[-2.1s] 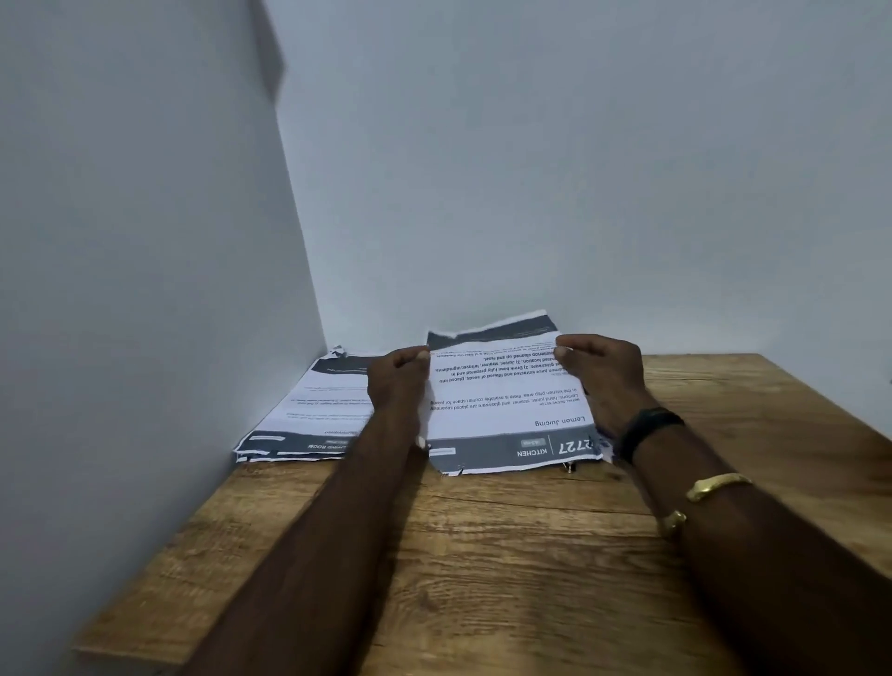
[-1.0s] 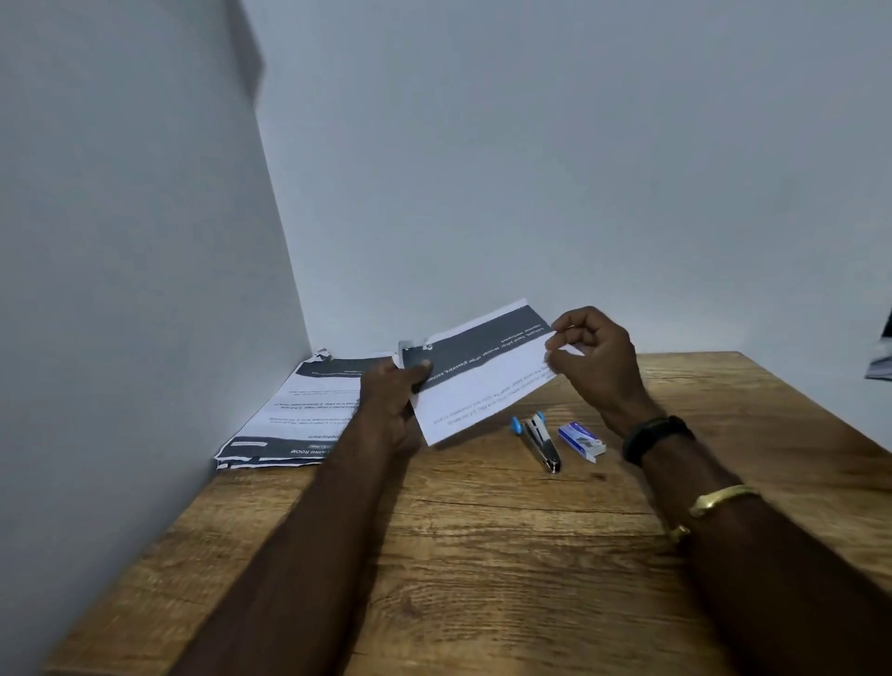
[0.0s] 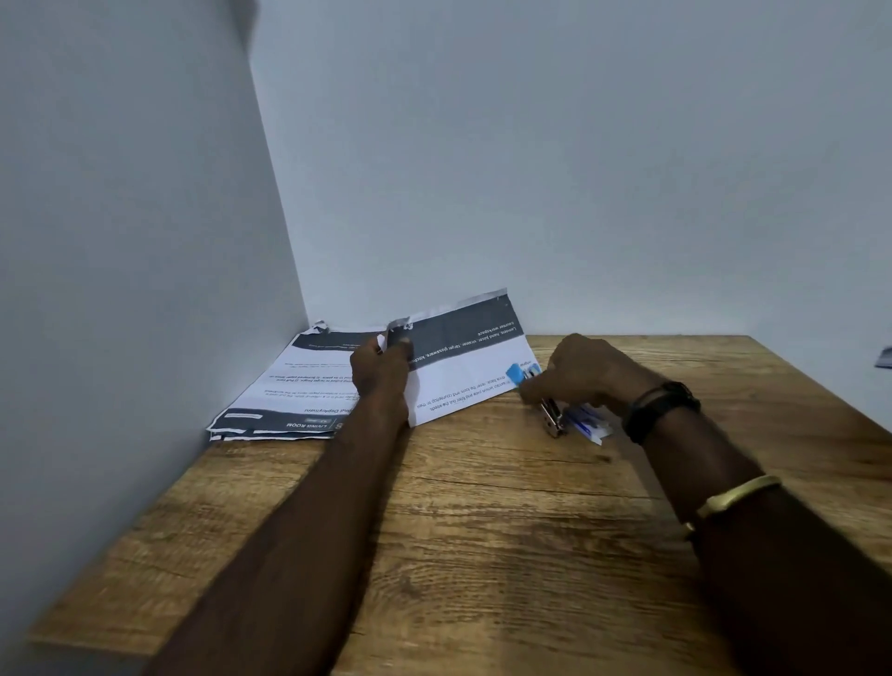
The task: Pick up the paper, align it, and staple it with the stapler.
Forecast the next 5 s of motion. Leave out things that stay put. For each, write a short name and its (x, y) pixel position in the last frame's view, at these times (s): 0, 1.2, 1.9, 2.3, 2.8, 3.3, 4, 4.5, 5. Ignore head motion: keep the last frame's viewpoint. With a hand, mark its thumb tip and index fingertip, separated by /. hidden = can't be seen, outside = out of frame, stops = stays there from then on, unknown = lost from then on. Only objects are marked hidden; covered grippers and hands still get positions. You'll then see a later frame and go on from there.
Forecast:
printed paper set: (466, 357) (496, 388) (507, 386) (508, 390) (511, 387) (517, 385) (531, 394) (530, 396) (471, 347)
metal stapler with blue tips: (539, 399) (530, 345) (487, 295) (480, 299) (476, 305) (474, 296) (470, 300) (475, 301) (490, 355)
left hand: (408, 344)/(406, 349) (463, 351)/(457, 352) (465, 352)/(464, 345) (464, 351)/(460, 342) (469, 337)/(449, 328) (453, 332)/(450, 322) (473, 346)/(450, 330) (472, 348)/(454, 328) (402, 331)/(392, 332)
right hand: (519, 395)/(554, 390) (542, 313)/(532, 332) (482, 306)/(486, 289) (481, 312)/(482, 287) (477, 322)/(477, 297) (471, 309)/(474, 290) (463, 312)/(466, 302) (466, 309)/(474, 301) (475, 363)/(509, 366)

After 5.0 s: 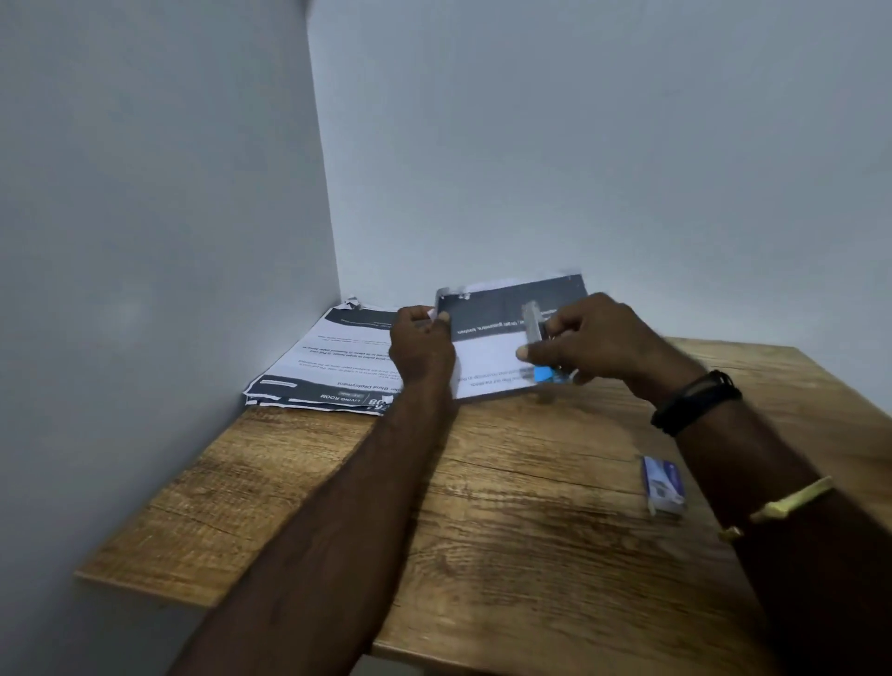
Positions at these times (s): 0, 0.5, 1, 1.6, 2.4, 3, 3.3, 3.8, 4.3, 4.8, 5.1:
printed paper set: (507, 334) (511, 322) (530, 320) (578, 333) (572, 347) (583, 348) stops
printed paper set: (339, 358) (339, 358) (339, 358) (339, 358) (339, 358) (339, 358) (339, 358) (361, 354) (382, 350) (486, 325) (552, 291)
metal stapler with blue tips: (538, 343) (549, 423) stops
left hand: (442, 312)/(431, 313) (426, 314)/(415, 316) (448, 313)/(433, 312) (517, 339)/(511, 321) (519, 345)/(518, 335) (412, 315)/(410, 318) (360, 347)/(354, 338) (362, 354)/(343, 344) (380, 315)/(383, 291) (386, 294)/(402, 293) (422, 277)/(435, 318)
right hand: (519, 350)/(552, 356) (517, 438)/(561, 421) (635, 298)/(628, 306) (663, 341)/(658, 325) (646, 354)/(650, 355) (473, 320)/(463, 328) (434, 351)/(441, 346) (414, 345)/(426, 335) (434, 313)/(432, 306) (563, 264)/(552, 263) (626, 271)/(618, 264)

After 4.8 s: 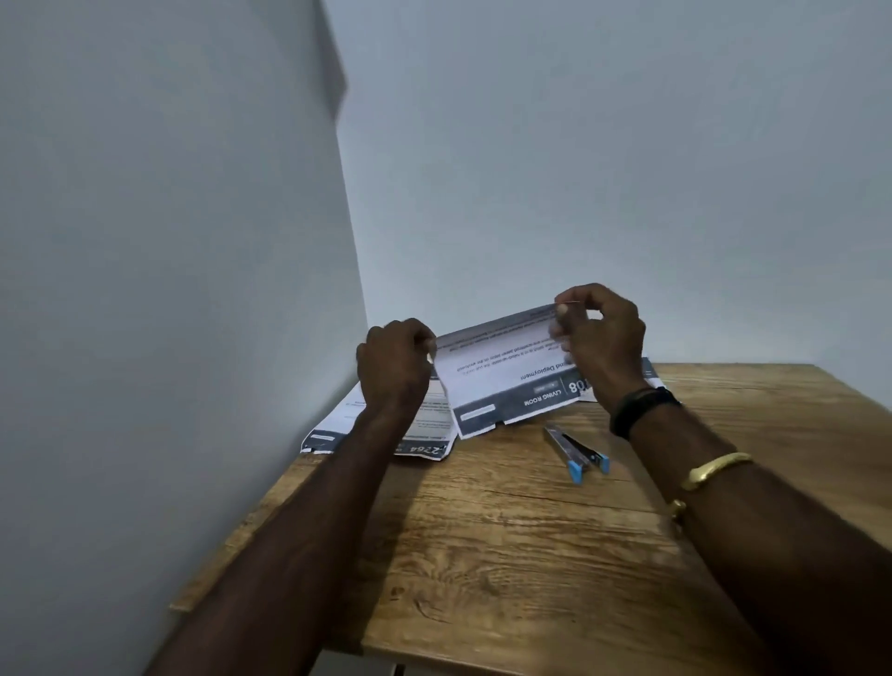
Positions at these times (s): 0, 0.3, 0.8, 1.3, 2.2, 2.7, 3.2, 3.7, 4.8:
printed paper set: (507, 367) (558, 333) (566, 389) (557, 397) (587, 421) (588, 429) (592, 436) (598, 440) (535, 374)
metal stapler with blue tips: (576, 453) (576, 453) (576, 453) (570, 455) (575, 355) (562, 340) (552, 351) (560, 350) (582, 463)
left hand: (416, 345)/(430, 343) (447, 328)/(461, 363) (498, 411)/(503, 392) (506, 403)/(504, 387) (529, 384)/(526, 378) (537, 379)/(529, 374) (541, 382)/(527, 373) (547, 387)/(537, 373) (451, 360)/(439, 359)
right hand: (571, 306)/(561, 307) (628, 309)/(620, 304) (633, 400)/(628, 408) (551, 467)/(583, 449) (575, 365)/(571, 365) (554, 359)/(554, 341) (548, 371)/(545, 353) (553, 364)/(552, 352) (559, 475)/(599, 460)

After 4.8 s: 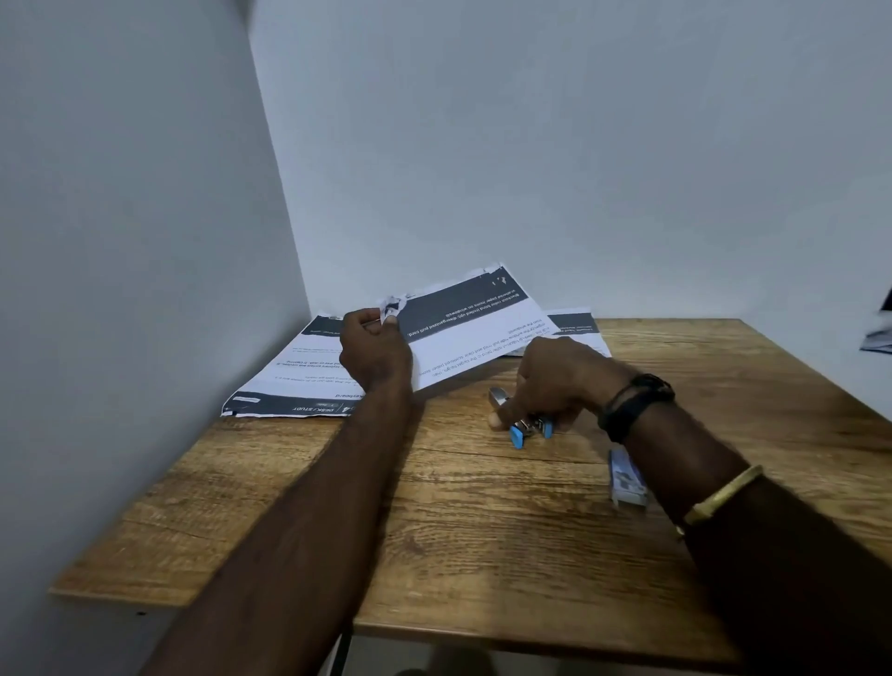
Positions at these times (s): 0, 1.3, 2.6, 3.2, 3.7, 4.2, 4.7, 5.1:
printed paper set: (471, 328) (536, 321) stops
printed paper set: (307, 369) (307, 369) (307, 369) (328, 367) (378, 344) (459, 292) (474, 357) (468, 359)
left hand: (386, 315)/(374, 314) (467, 337)/(469, 327) (335, 343)/(334, 349) (285, 353)/(289, 339) (321, 329)/(307, 296) (364, 278)/(382, 312) (419, 358)/(413, 347) (413, 339)/(404, 330)
right hand: (492, 429)/(532, 413) (590, 325)/(596, 320) (412, 348)/(416, 346) (394, 348)/(404, 350) (445, 309)/(442, 308) (530, 297)/(523, 296) (536, 365)/(539, 382) (478, 408)/(527, 390)

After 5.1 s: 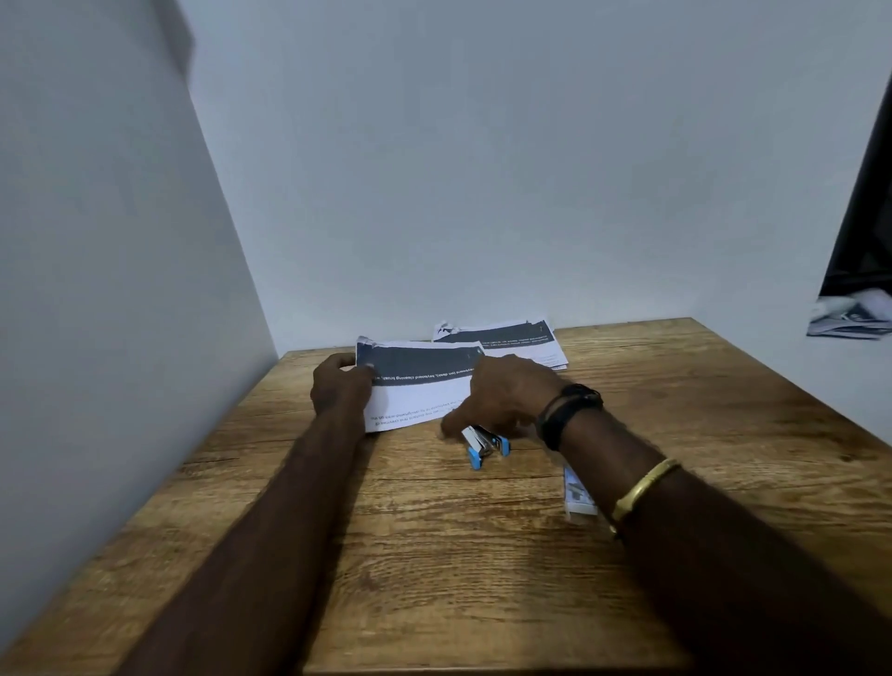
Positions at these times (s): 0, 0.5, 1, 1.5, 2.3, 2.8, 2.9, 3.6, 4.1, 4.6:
printed paper set: (421, 383) (434, 396) (480, 400) (479, 405) (484, 412) (474, 390) (460, 385) (430, 364) (453, 356) (480, 335)
metal stapler with blue tips: (481, 442) (468, 396) (476, 326) (440, 325) (446, 325) (451, 319) (445, 360) (473, 440) stops
left hand: (372, 367)/(363, 358) (387, 366)/(384, 357) (425, 353)/(425, 355) (424, 357)/(418, 355) (423, 349)/(422, 349) (396, 355)/(398, 357) (381, 354)/(382, 355) (348, 355)/(348, 355) (372, 349)/(371, 347) (420, 353)/(419, 321)
right hand: (435, 430)/(482, 407) (449, 387)/(465, 394) (461, 347)/(460, 334) (427, 346)/(428, 318) (438, 350)/(441, 345) (434, 341)/(460, 344) (432, 383)/(464, 382) (436, 457)/(487, 433) (525, 351)/(513, 343) (541, 333)/(537, 315)

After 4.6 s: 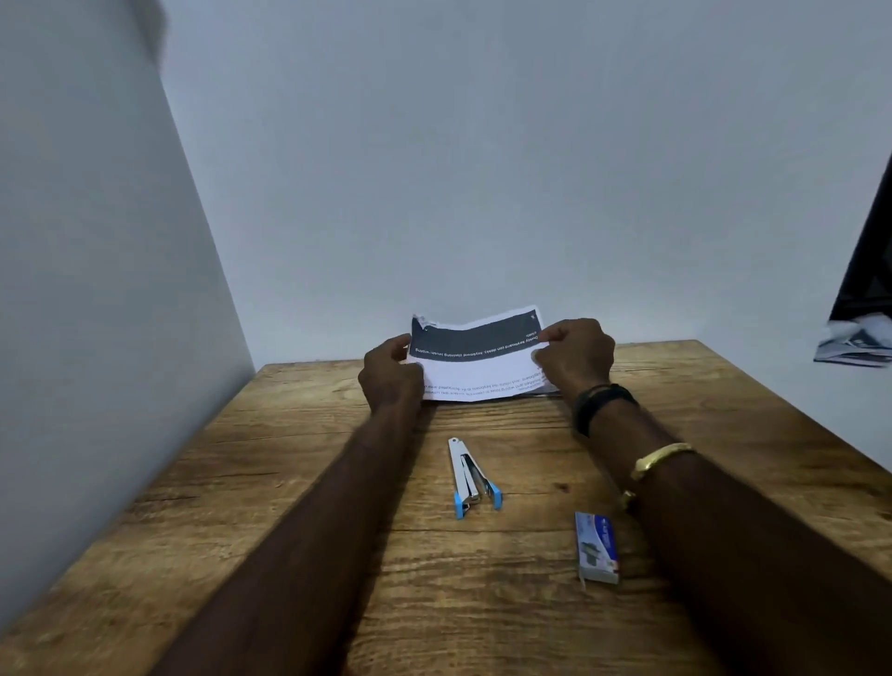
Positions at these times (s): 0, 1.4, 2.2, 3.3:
metal stapler with blue tips: (471, 477) (474, 477) (482, 488) (471, 444)
small blue and white staple box: (596, 546) (596, 546) (545, 501) (492, 441)
left hand: (411, 374)/(411, 338) (482, 436)/(464, 440) (492, 460)/(466, 455) (451, 385)/(439, 372)
right hand: (544, 355)/(540, 336) (512, 423)/(528, 414) (533, 466)/(541, 452) (475, 381)/(482, 392)

